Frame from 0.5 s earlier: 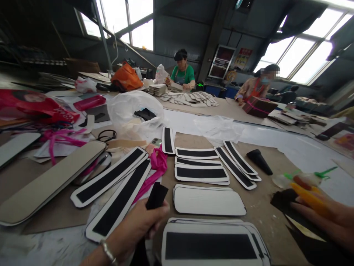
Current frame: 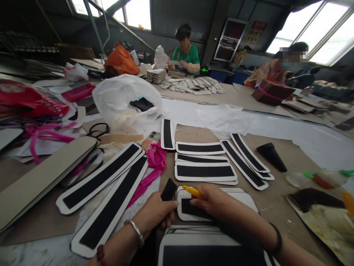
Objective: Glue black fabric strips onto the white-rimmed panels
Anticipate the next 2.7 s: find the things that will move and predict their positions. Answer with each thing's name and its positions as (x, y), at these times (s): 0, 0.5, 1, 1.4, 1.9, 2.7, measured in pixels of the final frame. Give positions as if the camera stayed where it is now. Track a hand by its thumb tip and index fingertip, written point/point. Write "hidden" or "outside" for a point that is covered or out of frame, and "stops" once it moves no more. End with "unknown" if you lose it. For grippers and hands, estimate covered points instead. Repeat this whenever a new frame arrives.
yellow-handled glue brush: (198, 194) (194, 192) (194, 193) (191, 195) (255, 201) (256, 198)
black fabric strip: (213, 214) (211, 211) (212, 211) (213, 213) (214, 207) (213, 208)
right hand: (193, 201)/(193, 204) (191, 199)/(191, 200) (190, 202)/(191, 202) (190, 205)/(191, 201) (249, 205)/(250, 209) (253, 199)/(253, 201)

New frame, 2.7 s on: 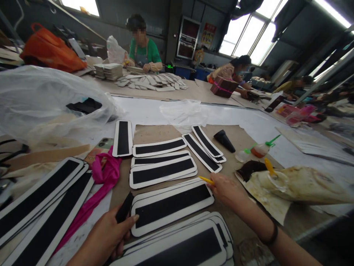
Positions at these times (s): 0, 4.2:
yellow-handled glue brush: (211, 183) (236, 189)
right hand: (209, 184)/(210, 185) (215, 184)/(226, 202)

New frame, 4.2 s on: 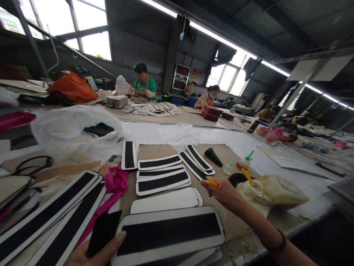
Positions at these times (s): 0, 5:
yellow-handled glue brush: (215, 184) (276, 186)
right hand: (200, 181)/(210, 196) (276, 184)/(273, 187)

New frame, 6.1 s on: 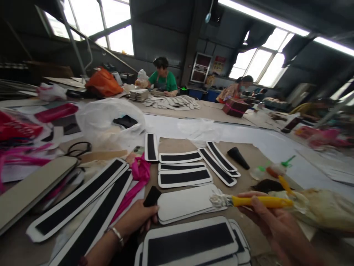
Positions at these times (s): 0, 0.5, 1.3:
yellow-handled glue brush: (252, 201) (189, 197) (199, 194)
right hand: (251, 197)/(245, 196) (187, 192)/(185, 194) (194, 190)/(194, 192)

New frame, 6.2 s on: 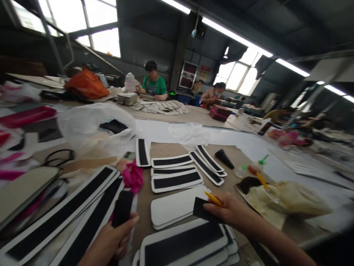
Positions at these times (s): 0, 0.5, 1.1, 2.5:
yellow-handled glue brush: (217, 201) (171, 198) (164, 203) (204, 190)
bunch of black fabric strips: (122, 210) (141, 203) (146, 201) (150, 201)
black fabric strip: (227, 219) (184, 210) (181, 212) (180, 206)
left hand: (140, 214)/(137, 220) (151, 211)/(148, 221) (156, 208)/(150, 220) (161, 207)/(150, 225)
right hand: (205, 206)/(213, 212) (165, 207)/(172, 208) (162, 209)/(166, 208) (199, 195)/(203, 195)

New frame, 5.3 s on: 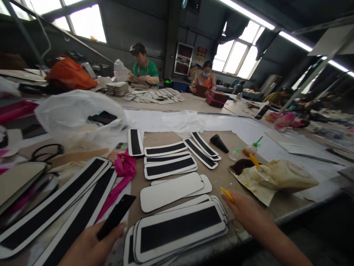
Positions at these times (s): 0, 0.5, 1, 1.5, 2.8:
yellow-handled glue brush: (231, 197) (176, 180) (167, 186) (198, 176) (204, 175)
bunch of black fabric strips: (116, 218) (135, 188) (134, 189) (133, 189) (132, 191)
left hand: (127, 218)/(112, 235) (144, 197)/(139, 205) (142, 198)/(138, 208) (142, 196)/(136, 210) (139, 200)/(136, 208)
right hand: (223, 193)/(229, 203) (173, 169)/(172, 181) (160, 182)/(165, 185) (191, 174)/(196, 178) (199, 172)/(203, 176)

